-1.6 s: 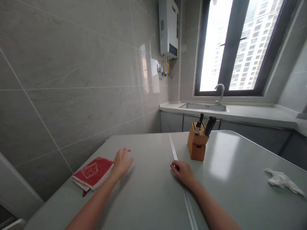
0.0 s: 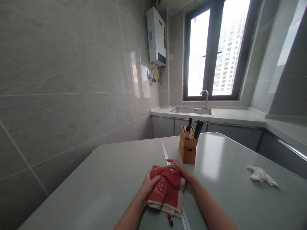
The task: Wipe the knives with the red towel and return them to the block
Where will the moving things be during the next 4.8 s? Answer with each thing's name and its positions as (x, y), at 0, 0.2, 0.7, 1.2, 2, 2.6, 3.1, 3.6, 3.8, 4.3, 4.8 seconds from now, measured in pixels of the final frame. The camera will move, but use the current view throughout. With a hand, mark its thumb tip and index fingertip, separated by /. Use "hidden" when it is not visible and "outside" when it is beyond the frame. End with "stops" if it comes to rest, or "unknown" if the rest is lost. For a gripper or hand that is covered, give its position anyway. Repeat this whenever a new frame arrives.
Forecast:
red towel: (166, 190) (158, 187) (169, 179) (169, 179) (167, 174) stops
black-handled kitchen knife: (187, 135) (187, 135) (187, 135) (187, 135) (188, 132) (191, 113) (163, 159) (166, 159) (158, 163) (153, 167) (151, 164)
left hand: (160, 174)/(158, 168) (151, 171)/(149, 164) (159, 180)/(155, 167) (162, 186)/(165, 184) (156, 178)/(160, 178) (154, 175)/(157, 174) (153, 173)/(155, 175) (156, 175)/(157, 180) (154, 172)/(156, 174) (152, 170)/(157, 179) (153, 171)/(156, 175)
right hand: (174, 163)/(167, 161) (170, 174)/(168, 160) (178, 161)/(175, 158) (181, 158)/(180, 152) (185, 128)/(187, 127) (194, 114)/(195, 109) (173, 159)/(172, 156) (170, 165)/(169, 161) (162, 172)/(159, 167) (156, 183)/(153, 179) (151, 187)/(150, 183)

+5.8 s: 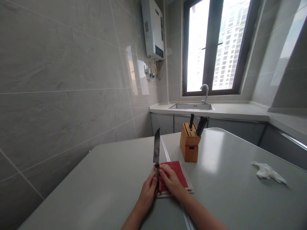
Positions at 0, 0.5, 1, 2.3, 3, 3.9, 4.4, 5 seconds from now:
black-handled kitchen knife: (157, 160) (164, 158) (162, 157) (160, 156) (160, 156) (160, 162) (162, 157) (156, 158)
right hand: (160, 170)/(155, 168) (162, 168)/(161, 167) (161, 169)/(160, 165) (161, 171)/(159, 166) (161, 171)/(159, 166) (160, 172)/(162, 171) (160, 172)/(161, 168) (161, 172)/(156, 168)

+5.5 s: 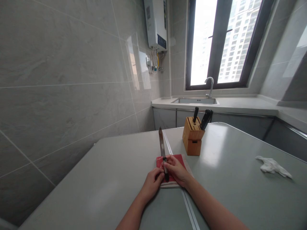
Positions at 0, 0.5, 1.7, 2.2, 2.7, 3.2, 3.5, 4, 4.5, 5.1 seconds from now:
red towel: (174, 170) (174, 170) (174, 170) (172, 171) (172, 168) (171, 168) (170, 172) (169, 175) (169, 177) (171, 175)
black-handled kitchen knife: (163, 153) (163, 151) (144, 150) (150, 151) (165, 154) (168, 156) (169, 156) (169, 158) stops
left hand: (165, 173)/(166, 177) (166, 174)/(166, 178) (153, 164)/(153, 167) (155, 165)/(155, 168) (161, 169)/(162, 171) (165, 174)/(165, 174) (165, 173)/(166, 173) (165, 173)/(165, 175) (164, 171)/(165, 176) (162, 170)/(164, 172)
right hand: (165, 164)/(165, 159) (165, 163)/(164, 159) (162, 191)/(164, 177) (164, 164)/(165, 169) (180, 148)/(176, 150) (174, 154)/(174, 150) (170, 155)/(167, 155) (165, 162)/(164, 160) (165, 161)/(164, 160) (169, 157)/(167, 157)

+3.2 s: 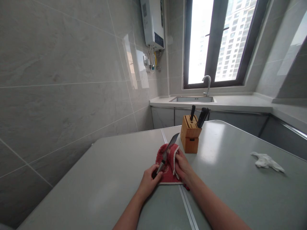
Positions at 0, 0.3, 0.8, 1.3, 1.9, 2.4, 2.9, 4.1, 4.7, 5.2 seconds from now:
red towel: (169, 165) (167, 170) (167, 173) (166, 175) (168, 173) (168, 172) (170, 168) (172, 165) (169, 166) (168, 167)
black-handled kitchen knife: (166, 155) (167, 154) (166, 156) (167, 156) (167, 158) (163, 158) (159, 157) (151, 157) (154, 157) (160, 157)
left hand: (162, 172)/(163, 172) (163, 171)/(164, 171) (163, 171)/(163, 173) (162, 169)/(163, 174) (160, 168)/(161, 170) (155, 165)/(155, 168) (149, 162)/(148, 162) (140, 159)/(142, 162) (143, 159)/(144, 161) (151, 162)/(151, 166)
right hand: (171, 152)/(172, 148) (168, 153)/(165, 153) (163, 160)/(162, 158) (163, 159)/(162, 158) (166, 155)/(164, 156) (169, 152)/(167, 153) (174, 149)/(172, 149) (176, 149)/(177, 152) (174, 149)/(172, 149) (171, 151)/(168, 151)

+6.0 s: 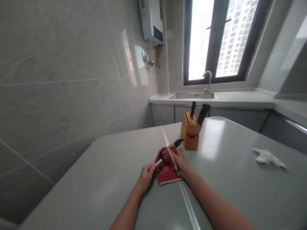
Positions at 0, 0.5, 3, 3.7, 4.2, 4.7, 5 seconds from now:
red towel: (168, 167) (167, 171) (173, 157) (170, 167) (168, 166) (166, 166) (165, 166)
black-handled kitchen knife: (166, 155) (166, 153) (165, 160) (160, 158) (162, 153) (162, 151) (166, 151)
left hand: (156, 163)/(158, 172) (159, 166)/(159, 172) (161, 167)/(161, 175) (153, 163)/(154, 170) (153, 162)/(153, 170) (156, 163)/(157, 169) (159, 167)/(162, 170)
right hand: (169, 149)/(168, 151) (163, 157)/(162, 157) (175, 145)/(173, 146) (174, 147)/(173, 150) unknown

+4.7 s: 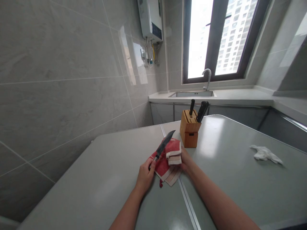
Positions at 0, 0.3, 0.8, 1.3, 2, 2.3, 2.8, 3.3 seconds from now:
red towel: (166, 163) (164, 163) (162, 164) (164, 162) (169, 160) (170, 159) (174, 157) (166, 163)
black-handled kitchen knife: (161, 149) (165, 149) (167, 151) (165, 154) (163, 156) (164, 156) (159, 147) (163, 150)
left hand: (155, 161)/(157, 167) (158, 164)/(161, 168) (161, 165)/(163, 169) (158, 163)/(159, 167) (155, 162)/(154, 169) (154, 161)/(154, 169) (150, 158)/(151, 165) (154, 160)/(153, 170)

